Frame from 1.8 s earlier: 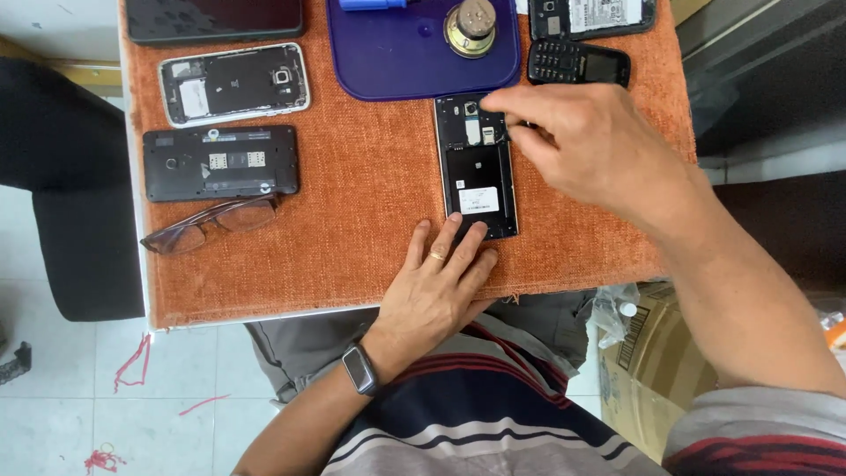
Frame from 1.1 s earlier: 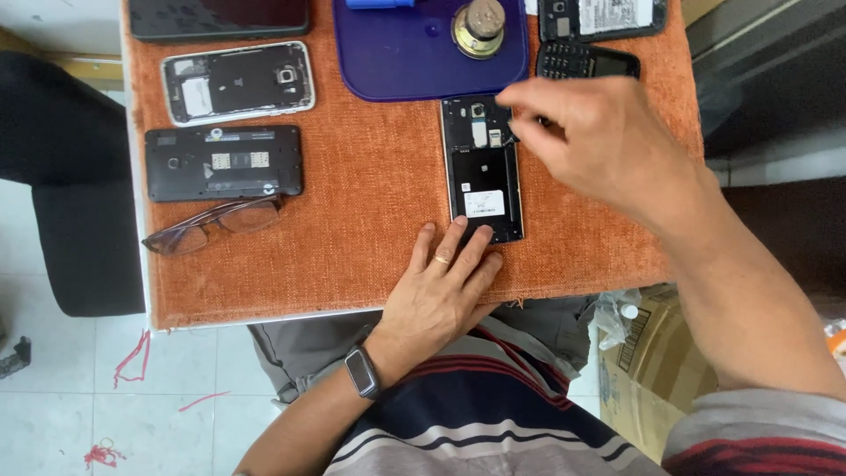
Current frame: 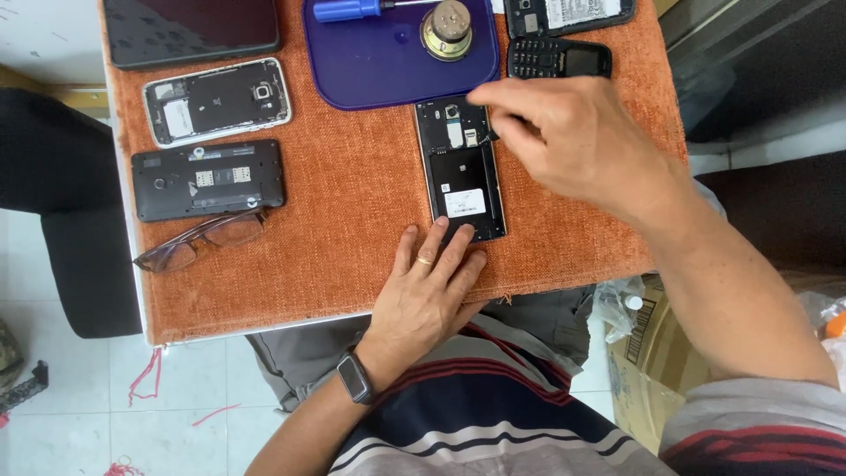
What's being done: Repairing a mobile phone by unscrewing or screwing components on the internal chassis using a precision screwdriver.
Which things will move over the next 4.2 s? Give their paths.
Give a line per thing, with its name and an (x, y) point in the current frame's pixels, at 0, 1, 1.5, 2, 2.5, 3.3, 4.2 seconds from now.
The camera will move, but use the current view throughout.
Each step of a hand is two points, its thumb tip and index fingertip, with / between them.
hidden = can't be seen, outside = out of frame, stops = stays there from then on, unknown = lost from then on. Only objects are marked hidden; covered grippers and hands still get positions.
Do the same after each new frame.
left hand: (488, 299)/(482, 255) (497, 300)/(485, 251) (526, 301)/(518, 213) (530, 297)/(519, 214) (539, 282)/(517, 207) (532, 265)/(519, 210) (473, 246)/(463, 218)
right hand: (497, 111)/(471, 91) (483, 112)/(457, 82) (495, 112)/(458, 79) (496, 105)/(474, 84) (500, 116)/(459, 87) (484, 107)/(475, 71) (494, 99)/(467, 73)

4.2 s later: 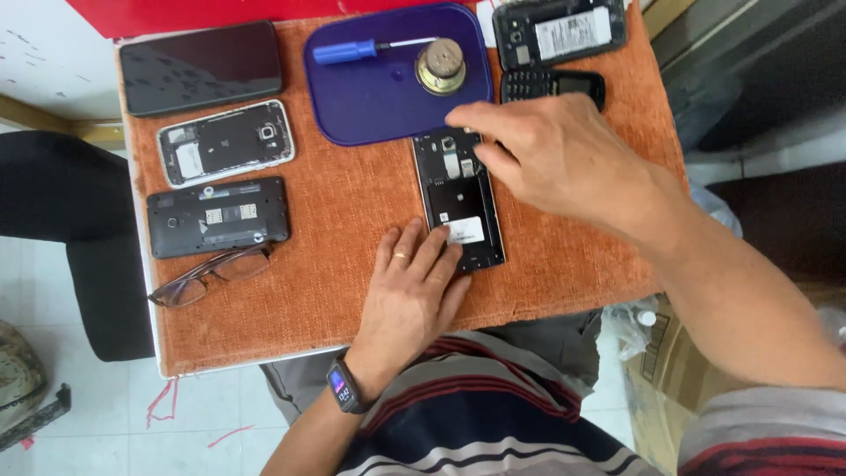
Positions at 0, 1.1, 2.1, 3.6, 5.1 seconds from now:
black precision screwdriver: hidden (462, 155) (492, 151) (492, 152) (498, 162)
right hand: (481, 136)/(454, 114) (459, 136)/(428, 114) (492, 157)/(449, 122) (480, 144)/(450, 119) (489, 167)/(463, 134)

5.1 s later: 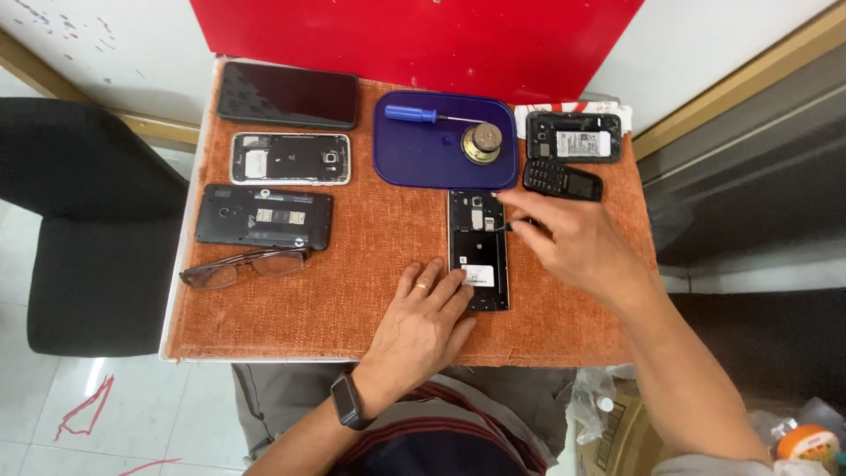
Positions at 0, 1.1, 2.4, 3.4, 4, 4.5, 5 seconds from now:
black precision screwdriver: (524, 222) (529, 219) (518, 211) (524, 219) (522, 213) (519, 218) (510, 208)
right hand: (514, 225)/(500, 195) (527, 220)/(526, 222) (520, 216)/(483, 184) (526, 223)/(495, 191) (522, 209)/(493, 178) (509, 216)/(495, 188) (500, 198)/(469, 169)

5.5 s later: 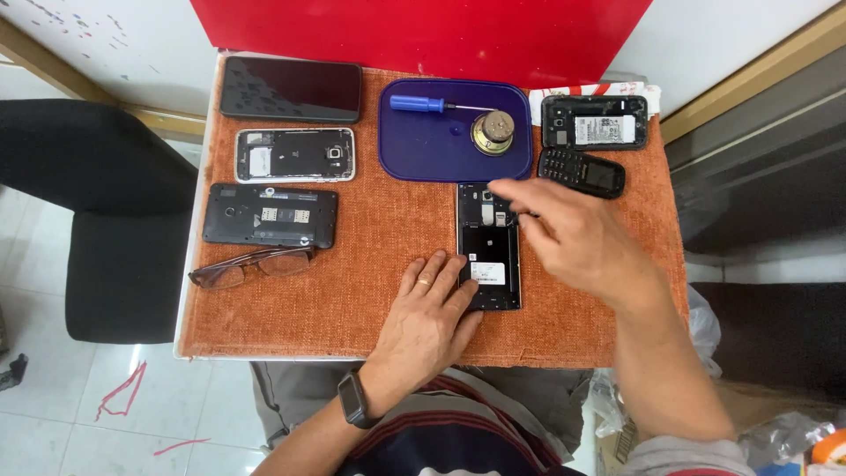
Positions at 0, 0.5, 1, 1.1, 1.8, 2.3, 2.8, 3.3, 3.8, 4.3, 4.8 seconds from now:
black precision screwdriver: (521, 218) hidden hidden hidden (530, 217) (530, 211) (529, 210) (539, 205) (549, 190) (533, 206) (529, 210)
left hand: (479, 314)/(475, 285) (480, 314)/(475, 287) (479, 314)/(474, 285) (480, 314)/(475, 286) (478, 314)/(475, 286) (479, 314)/(475, 287) (480, 314)/(476, 287) (478, 316)/(474, 286) (485, 313)/(480, 270) stops
right hand: (528, 217)/(490, 184) (507, 222)/(485, 207) (505, 219)/(477, 192) (509, 212)/(487, 188) (523, 216)/(495, 189) (520, 202)/(501, 182) (523, 206)/(498, 178) (531, 194)/(514, 178) (541, 170)/(540, 146) (513, 196)/(521, 179) (526, 205)/(501, 178)

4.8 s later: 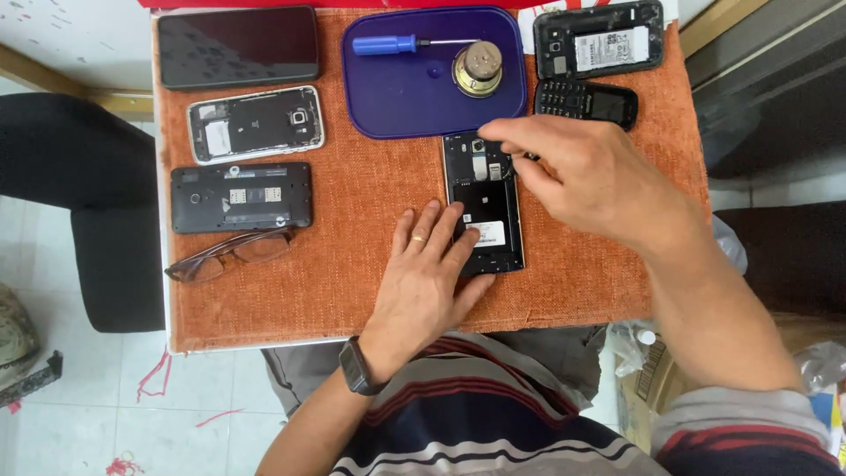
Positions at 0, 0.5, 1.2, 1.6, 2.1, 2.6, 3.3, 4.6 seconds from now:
left hand: (493, 274)/(475, 231) (486, 281)/(474, 244) (477, 296)/(468, 261) (480, 293)/(468, 261) (477, 294)/(465, 261) (477, 294)/(467, 262) (477, 293)/(467, 261) (488, 299)/(470, 261)
right hand: (519, 154)/(485, 126) (504, 162)/(495, 126) (515, 150)/(481, 127) (523, 165)/(477, 131) (511, 150)/(503, 123) (529, 169)/(481, 142) (520, 162)/(479, 137) (526, 169)/(480, 143)

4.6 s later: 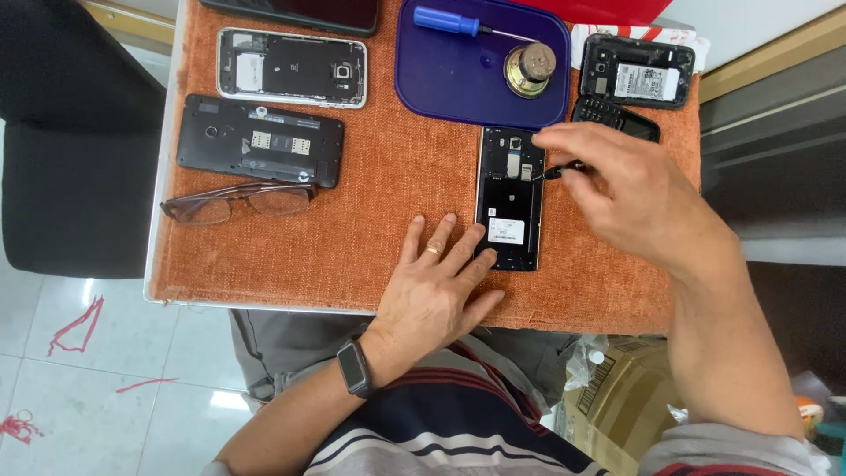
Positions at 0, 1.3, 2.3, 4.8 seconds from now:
black precision screwdriver: (566, 169) (575, 169) (548, 173) (549, 181)
left hand: (504, 293)/(492, 253) (494, 284)/(488, 252) (493, 286)/(487, 256) (485, 296)/(480, 265)
right hand: (573, 173)/(536, 138) (555, 173)/(540, 111) (562, 175)/(532, 178) (558, 161)/(570, 112)

